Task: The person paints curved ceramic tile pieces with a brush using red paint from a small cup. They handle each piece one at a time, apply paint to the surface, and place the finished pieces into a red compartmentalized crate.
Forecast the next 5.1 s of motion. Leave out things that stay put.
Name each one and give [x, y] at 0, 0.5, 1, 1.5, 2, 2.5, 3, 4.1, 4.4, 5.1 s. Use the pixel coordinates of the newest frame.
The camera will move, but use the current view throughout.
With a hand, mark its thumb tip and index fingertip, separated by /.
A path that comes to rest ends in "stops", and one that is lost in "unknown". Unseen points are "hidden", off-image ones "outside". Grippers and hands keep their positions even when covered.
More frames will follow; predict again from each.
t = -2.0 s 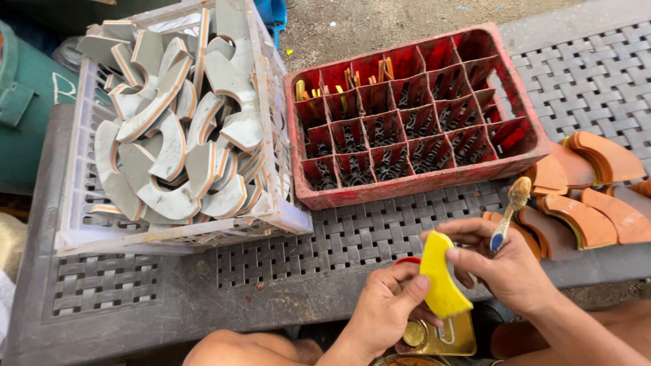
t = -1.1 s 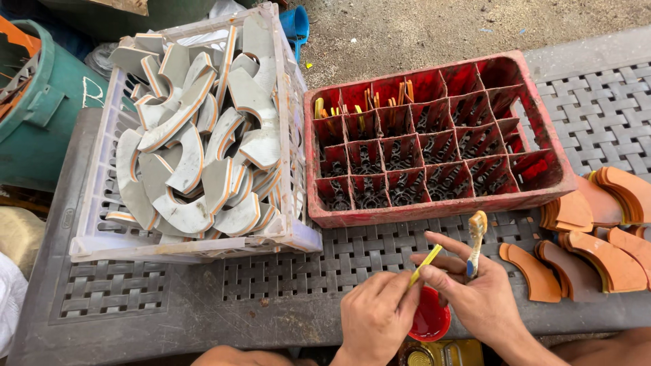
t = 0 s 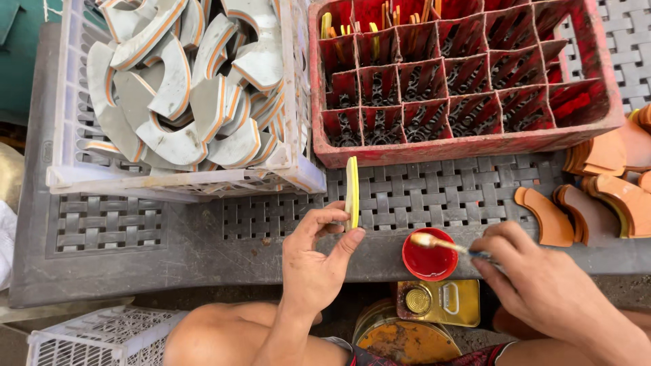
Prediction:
toothbrush with blue and white handle: [456, 247] [454, 258] [455, 253] [456, 280] [568, 181] [440, 211] [435, 242] [432, 246] [440, 235] [464, 197]
yellow curved pieces: [352, 193] [368, 199] [373, 199] [377, 198] [399, 214] [401, 224] [399, 223] [403, 215] [404, 217] [405, 223]
left hand: [365, 233]/[350, 217] [375, 238]/[361, 223] [380, 238]/[366, 223] [382, 236]/[369, 220] [384, 241]/[390, 205] [383, 251]/[394, 214] [378, 255]/[390, 216] [402, 244]/[369, 191] [401, 247]/[378, 198] [398, 254]/[385, 209]
right hand: [486, 266]/[486, 246] [485, 280]/[478, 257] [483, 279]/[474, 256] [485, 298]/[478, 288] [559, 217]/[543, 206] [461, 226]/[459, 208] [454, 235]/[449, 218] [456, 245]/[451, 228] [469, 234]/[462, 215] [484, 218]/[483, 201]

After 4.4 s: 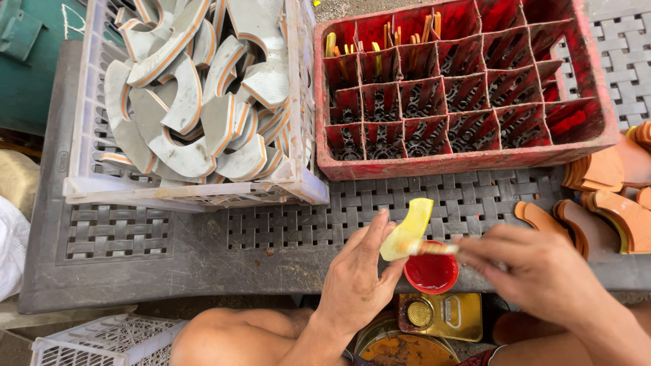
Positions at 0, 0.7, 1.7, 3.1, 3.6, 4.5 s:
toothbrush with blue and white handle: [444, 248] [468, 211] [443, 247] [456, 250] [458, 271] [457, 272]
yellow curved pieces: [409, 229] [410, 235] [407, 231] [355, 218] [352, 221] [424, 268]
left hand: [406, 259]/[384, 210] [402, 265]/[391, 221] [404, 263]/[375, 209] [369, 239]/[379, 222] [362, 236]/[369, 220] [417, 287]/[442, 281]
right hand: [472, 248]/[465, 228] [487, 232]/[486, 216] [464, 257]/[460, 239] [469, 271]/[478, 245] [491, 293]/[485, 276] [488, 273]/[476, 259]

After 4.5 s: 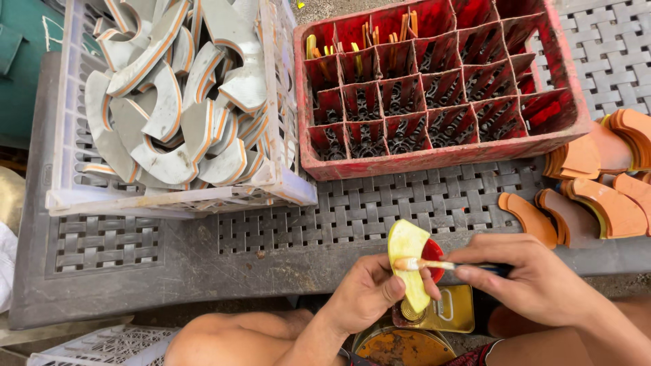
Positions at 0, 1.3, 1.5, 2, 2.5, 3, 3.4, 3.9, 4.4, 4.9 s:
toothbrush with blue and white handle: [442, 265] [455, 217] [440, 252] [446, 247] [465, 208] [450, 205] [448, 215] [447, 212] [420, 237] [464, 236]
yellow curved pieces: [407, 262] [393, 251] [394, 254] [396, 254] [396, 222] [400, 223] [407, 231] [394, 221] [393, 219] [378, 220]
left hand: [400, 281]/[426, 275] [383, 273]/[412, 263] [382, 271]/[411, 261] [383, 275]/[413, 264] [393, 253]/[379, 228] [390, 252]/[377, 225] [389, 257]/[380, 231] [384, 251]/[372, 225] [379, 248]/[366, 223] [377, 244]/[391, 220]
right hand: [472, 265]/[461, 251] [474, 246]/[466, 226] [470, 254]/[461, 236] [452, 253]/[446, 234] [487, 223]/[490, 204] [467, 233]/[465, 212] [470, 233]/[469, 212] [470, 236]/[467, 216] [453, 234]/[450, 214] [411, 266]/[427, 240]

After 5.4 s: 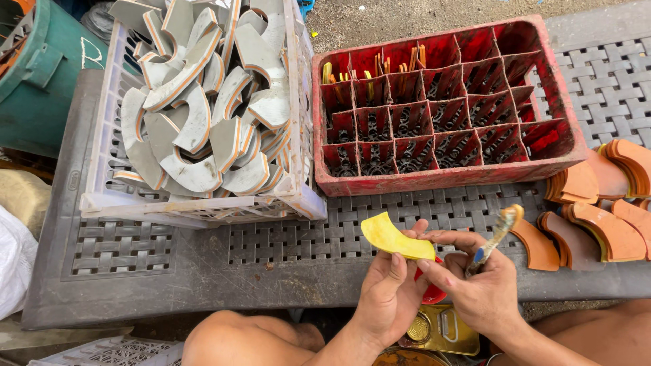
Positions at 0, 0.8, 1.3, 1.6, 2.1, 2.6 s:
toothbrush with blue and white handle: [492, 242] outside [422, 28] [416, 49] [415, 40] [558, 73]
yellow curved pieces: [395, 238] [464, 44] [440, 57] [443, 63] [445, 57] [455, 38]
left hand: [396, 254]/[412, 236] [448, 296]/[460, 289] [429, 287]/[447, 283] [426, 288]/[446, 288] [434, 276]/[443, 271] [441, 279]/[449, 277]
right hand: [427, 264]/[434, 243] [488, 52]/[494, 36] [447, 55]/[448, 41] [455, 54]/[453, 49] [460, 45]/[457, 38] [529, 124]/[548, 107]

